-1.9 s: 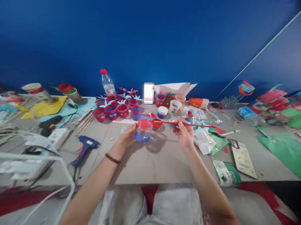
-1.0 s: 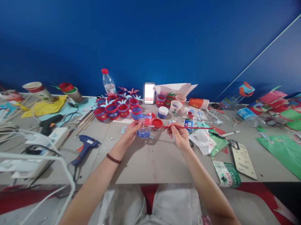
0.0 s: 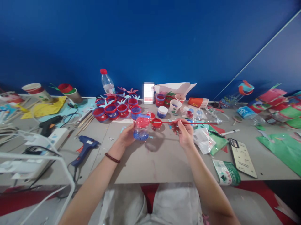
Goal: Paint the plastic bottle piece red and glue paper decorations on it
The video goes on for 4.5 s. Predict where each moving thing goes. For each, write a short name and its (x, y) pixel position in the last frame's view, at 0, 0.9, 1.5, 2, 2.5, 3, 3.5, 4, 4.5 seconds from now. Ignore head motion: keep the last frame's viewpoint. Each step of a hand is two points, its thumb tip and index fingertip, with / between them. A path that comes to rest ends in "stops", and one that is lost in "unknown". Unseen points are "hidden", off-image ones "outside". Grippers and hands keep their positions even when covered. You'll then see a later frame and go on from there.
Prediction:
long red paintbrush: (182, 123) (182, 124) (181, 125) (183, 124) (178, 127) (182, 124) (178, 127) (182, 125) (179, 127)
left hand: (135, 121)/(144, 122) (138, 123)/(144, 123) (141, 123)/(145, 122) (140, 122)/(143, 121) (141, 122)/(142, 122) (139, 121)/(141, 120) (142, 123)/(139, 122) stops
right hand: (179, 121)/(175, 122) (178, 121)/(174, 123) (175, 123)/(172, 123) (179, 120)/(176, 121) (170, 125)/(165, 126) (176, 121)/(173, 122) (168, 126)/(164, 127) (175, 123)/(171, 123) (169, 125)/(164, 127)

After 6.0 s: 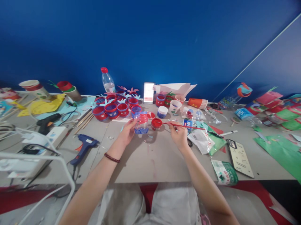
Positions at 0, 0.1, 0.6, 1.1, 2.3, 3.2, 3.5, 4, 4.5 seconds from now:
right hand: (169, 124)/(166, 124) (170, 123)/(167, 125) (169, 124)/(167, 122) (172, 121)/(169, 124) (178, 122)/(175, 122) (170, 124)/(166, 125) (173, 122)/(170, 123) (168, 125)/(164, 127) (175, 121)/(171, 123)

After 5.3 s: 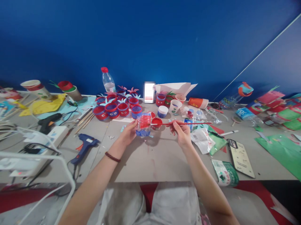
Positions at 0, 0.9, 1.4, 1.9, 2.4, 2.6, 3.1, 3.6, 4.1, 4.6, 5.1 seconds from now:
long red paintbrush: (181, 124) (181, 124) (182, 123) (180, 124) (184, 123) (181, 124) (183, 123) (184, 126) (182, 134) (184, 128) (186, 130)
left hand: (139, 120)/(143, 119) (137, 119)/(142, 119) (138, 119)/(143, 120) (142, 121)/(144, 122) (140, 121)/(142, 120) (142, 122)/(141, 123) (143, 122)/(140, 123) (143, 123)/(139, 121) (144, 123)/(138, 121) (143, 122)/(139, 121) (141, 121)/(143, 120)
right hand: (174, 122)/(170, 123) (174, 122)/(170, 124) (178, 120)/(174, 122) (173, 122)/(169, 123) (180, 119)/(177, 121) (176, 122)/(172, 123) (177, 121)/(173, 122) (176, 123)/(173, 123) (170, 131)/(165, 130) (173, 126)/(169, 126) (175, 126)/(170, 126)

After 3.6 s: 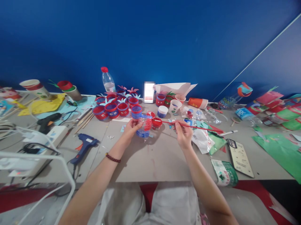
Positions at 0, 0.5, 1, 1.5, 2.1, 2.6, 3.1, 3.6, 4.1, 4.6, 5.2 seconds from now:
long red paintbrush: (184, 126) (182, 134) (184, 128) (186, 130) (183, 135) (184, 130) (184, 132) (182, 136) (182, 130) (184, 131) (179, 136)
left hand: (143, 123)/(139, 121) (144, 123)/(138, 121) (143, 122)/(139, 121) (141, 121)/(143, 120) (143, 122)/(138, 120) (142, 121)/(138, 121) (139, 120)/(142, 119) (140, 120)/(136, 120) (139, 119)/(138, 120) (136, 118)/(140, 117) (140, 120)/(136, 120)
right hand: (176, 123)/(173, 123) (170, 130)/(165, 130) (173, 126)/(169, 126) (175, 126)/(170, 126) (170, 131)/(165, 131) (171, 128)/(166, 129) (172, 128)/(167, 127) (168, 132)/(163, 132) (168, 128)/(164, 129) (173, 126)/(169, 126) (166, 133)/(161, 133)

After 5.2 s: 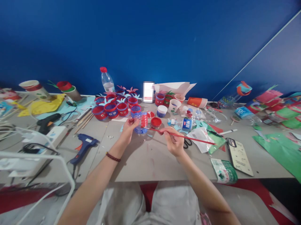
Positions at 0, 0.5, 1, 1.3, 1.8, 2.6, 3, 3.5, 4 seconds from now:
left hand: (139, 120)/(135, 120) (136, 117)/(136, 118) (136, 118)/(133, 119) (137, 118)/(133, 120) (136, 118)/(134, 120) (136, 118)/(133, 120) (135, 117)/(136, 118) stops
right hand: (165, 133)/(160, 133) (169, 128)/(164, 128) (165, 134)/(160, 133) (163, 134)/(158, 135) (165, 131)/(160, 132) (166, 130)/(161, 131) (166, 130)/(162, 130) (168, 129)/(163, 128) (169, 129)/(164, 129)

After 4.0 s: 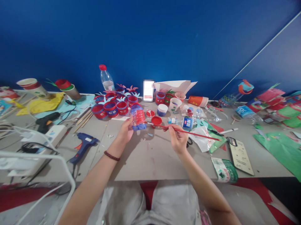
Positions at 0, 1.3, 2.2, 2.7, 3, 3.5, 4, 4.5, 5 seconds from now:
long red paintbrush: (181, 131) (187, 127) (174, 128) (175, 126) (180, 123) (177, 125) (179, 122) (182, 119) (187, 119)
right hand: (170, 128)/(165, 128) (175, 121)/(173, 120) (167, 124)/(163, 124) (166, 124)/(163, 123) (169, 122)/(165, 123) (168, 122)/(165, 121) (169, 120)/(165, 122) (173, 120)/(170, 120) (176, 119)/(174, 118)

